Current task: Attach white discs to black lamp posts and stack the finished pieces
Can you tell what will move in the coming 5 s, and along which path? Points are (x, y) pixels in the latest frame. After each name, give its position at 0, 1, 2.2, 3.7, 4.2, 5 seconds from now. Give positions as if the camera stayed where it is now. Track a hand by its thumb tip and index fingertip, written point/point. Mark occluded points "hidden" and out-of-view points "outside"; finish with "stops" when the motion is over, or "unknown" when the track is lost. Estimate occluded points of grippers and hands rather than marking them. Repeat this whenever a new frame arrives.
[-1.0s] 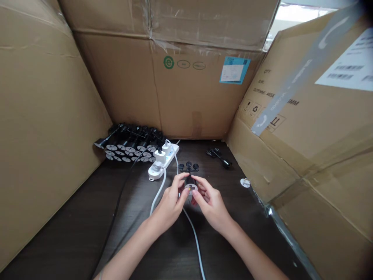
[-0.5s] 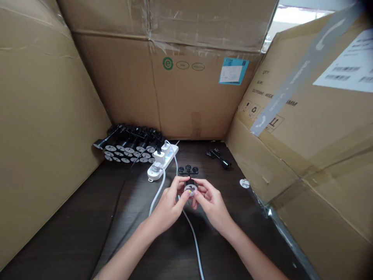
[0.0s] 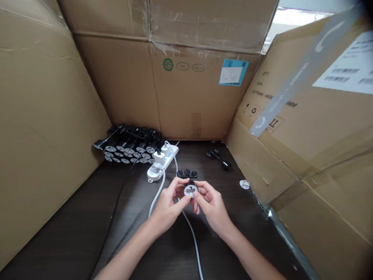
black three-lantern lamp post: (189, 180) (188, 179) (190, 175) (184, 177) (180, 183) (105, 130)
white round disc: (191, 191) (190, 192) (192, 189) (187, 195) (184, 198) (96, 143)
left hand: (191, 194)/(190, 184) (188, 196)/(192, 183) (190, 192)/(192, 177) (192, 196)/(192, 179) (192, 196)/(191, 192) (108, 138)/(102, 130)
right hand: (193, 191)/(191, 185) (195, 190)/(189, 184) (196, 193)/(193, 178) (195, 199)/(189, 183) (199, 196)/(199, 182) (202, 194)/(200, 181)

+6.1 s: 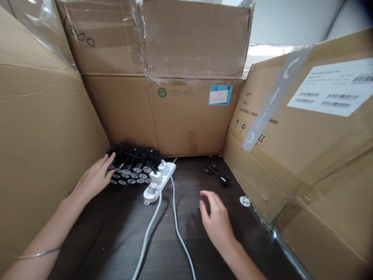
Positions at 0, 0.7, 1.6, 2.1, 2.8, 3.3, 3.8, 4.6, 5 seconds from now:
black three-lantern lamp post: (217, 175) (214, 180) (181, 184) (183, 185) (179, 186) (181, 186) (182, 186) (182, 188) (182, 190)
white round disc: (245, 201) (245, 201) (236, 202) (231, 203) (199, 206) (194, 210) (195, 208) (193, 211) (193, 212)
left hand: (115, 168)/(114, 155) (192, 219)/(201, 201) (178, 206)/(185, 194) (181, 208)/(187, 197) (179, 206)/(185, 195) (181, 207)/(184, 196) (182, 209)/(185, 196) (181, 207)/(184, 194) (180, 206)/(183, 192)
right hand: (205, 201)/(200, 194) (219, 185)/(220, 179) (236, 197)/(234, 191) (236, 203)/(231, 200) (198, 201)/(195, 198) (196, 207)/(194, 205) (197, 204)/(196, 202) (193, 209)/(190, 207) (193, 211)/(193, 209)

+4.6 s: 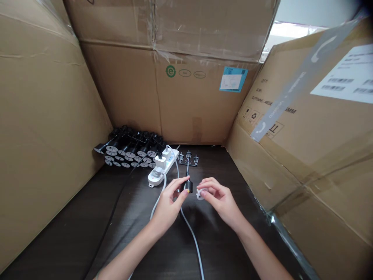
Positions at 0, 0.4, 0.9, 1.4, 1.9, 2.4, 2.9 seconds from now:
black three-lantern lamp post: (188, 172) (188, 174) (190, 178) (191, 181) (194, 184) stops
left hand: (188, 189)/(190, 178) (187, 188)/(189, 177) (191, 190)/(192, 180) (191, 190)/(194, 181) (192, 190)/(196, 183) (195, 197)/(195, 183) (194, 197)/(196, 184)
right hand: (201, 192)/(198, 190) (200, 194)/(200, 192) (199, 194)/(201, 196) stops

